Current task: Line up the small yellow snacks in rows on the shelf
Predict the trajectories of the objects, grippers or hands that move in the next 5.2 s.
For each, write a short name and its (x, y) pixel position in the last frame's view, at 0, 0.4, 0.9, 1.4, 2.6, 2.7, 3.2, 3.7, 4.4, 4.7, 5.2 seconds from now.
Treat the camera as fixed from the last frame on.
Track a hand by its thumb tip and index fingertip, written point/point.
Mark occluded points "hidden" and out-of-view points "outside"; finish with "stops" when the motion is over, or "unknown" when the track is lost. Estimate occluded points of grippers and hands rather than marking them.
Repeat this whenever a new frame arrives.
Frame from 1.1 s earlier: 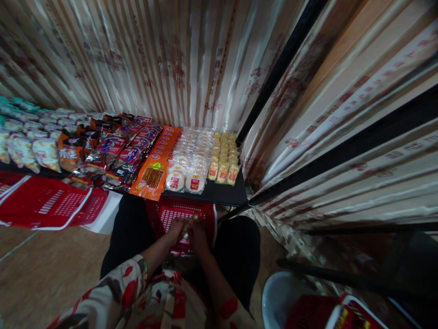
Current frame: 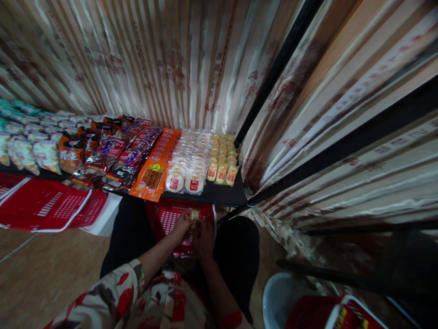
small yellow snack packet: (194, 217) (195, 215) (203, 217) (206, 217) (213, 207) (215, 203) (214, 188) (213, 181) stops
left hand: (192, 223)/(193, 212) (197, 222)/(197, 210) (200, 220)/(203, 216) (202, 216)/(202, 211) (204, 215)/(203, 211) (204, 215)/(204, 214) (209, 213)/(216, 198) (211, 210)/(215, 193) (212, 208)/(216, 191) (216, 207)/(216, 189) (217, 205)/(218, 191)
right hand: (199, 229)/(196, 221) (198, 226)/(199, 218) (201, 224)/(203, 219) (208, 225)/(212, 222) (218, 206)/(220, 192) (219, 203)/(220, 189) (216, 187)/(216, 173) (215, 181)/(216, 167) (217, 182)/(220, 169) (216, 185)/(223, 170) (218, 188)/(216, 179)

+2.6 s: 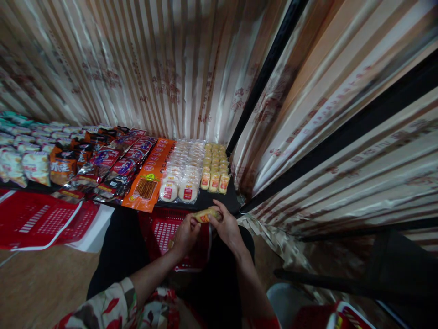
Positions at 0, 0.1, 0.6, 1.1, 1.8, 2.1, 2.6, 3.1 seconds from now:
small yellow snack packet: (207, 216) (209, 211) (207, 197) (206, 189) stops
left hand: (198, 224)/(197, 220) (197, 224)/(198, 223) (202, 222)/(209, 206) (204, 218)/(208, 201) (206, 216)/(209, 200) (209, 215)/(209, 198) (210, 214)/(211, 199) (210, 215)/(210, 201)
right hand: (211, 215)/(213, 200) (212, 212)/(213, 197) (209, 196)/(208, 182) (208, 189)/(208, 176) (210, 190)/(213, 177) (209, 193)/(215, 178) (211, 197)/(209, 187) (211, 200)/(208, 190)

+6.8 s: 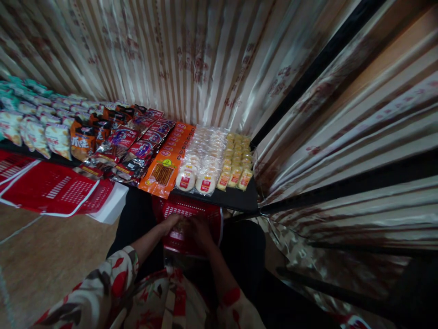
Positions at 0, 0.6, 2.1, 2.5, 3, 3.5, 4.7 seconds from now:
small yellow snack packet: hidden (188, 219) (216, 214) (221, 209) (231, 200) (237, 192) (233, 182)
left hand: (183, 219)/(184, 222) (184, 215)/(186, 220) (216, 221)/(215, 221) (220, 214)/(222, 211) (228, 205)/(230, 201) (231, 199)/(233, 193) (231, 200)/(237, 198)
right hand: (191, 229)/(186, 220) (194, 227)/(193, 219) (218, 215)/(219, 203) (225, 210)/(230, 199) (231, 209)/(235, 200) (234, 198)/(240, 193) (234, 196)/(239, 185)

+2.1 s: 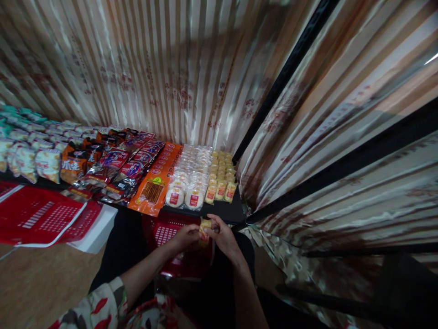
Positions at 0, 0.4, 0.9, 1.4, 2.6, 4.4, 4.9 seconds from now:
small yellow snack packet: (206, 228) (211, 224) (220, 213) (224, 205) (220, 196) stops
left hand: (204, 235)/(204, 235) (208, 227)/(210, 225) (215, 217)/(217, 214) (217, 211)/(219, 206) (218, 212)/(223, 210) (186, 269)/(188, 269) (183, 260)/(188, 259)
right hand: (206, 229)/(207, 216) (212, 222)/(217, 211) (217, 221)/(221, 213) (220, 211)/(225, 205) (220, 209)/(224, 198) unknown

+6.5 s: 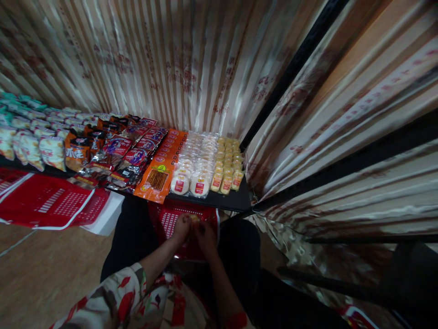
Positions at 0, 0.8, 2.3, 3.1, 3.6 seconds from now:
small yellow snack packet: (194, 219) (215, 214) (240, 190) (240, 187) (238, 186)
right hand: (197, 226)/(197, 223) (212, 223)/(217, 219) (238, 198)/(244, 191) (236, 200)/(242, 189) (235, 201)/(239, 189)

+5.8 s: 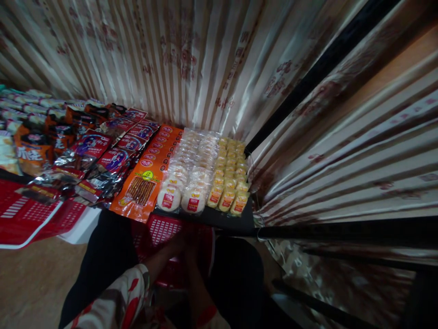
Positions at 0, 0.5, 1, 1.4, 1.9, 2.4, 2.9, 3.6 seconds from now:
small yellow snack packet: hidden hidden hidden hidden (189, 237) (195, 237) (203, 240) (216, 227)

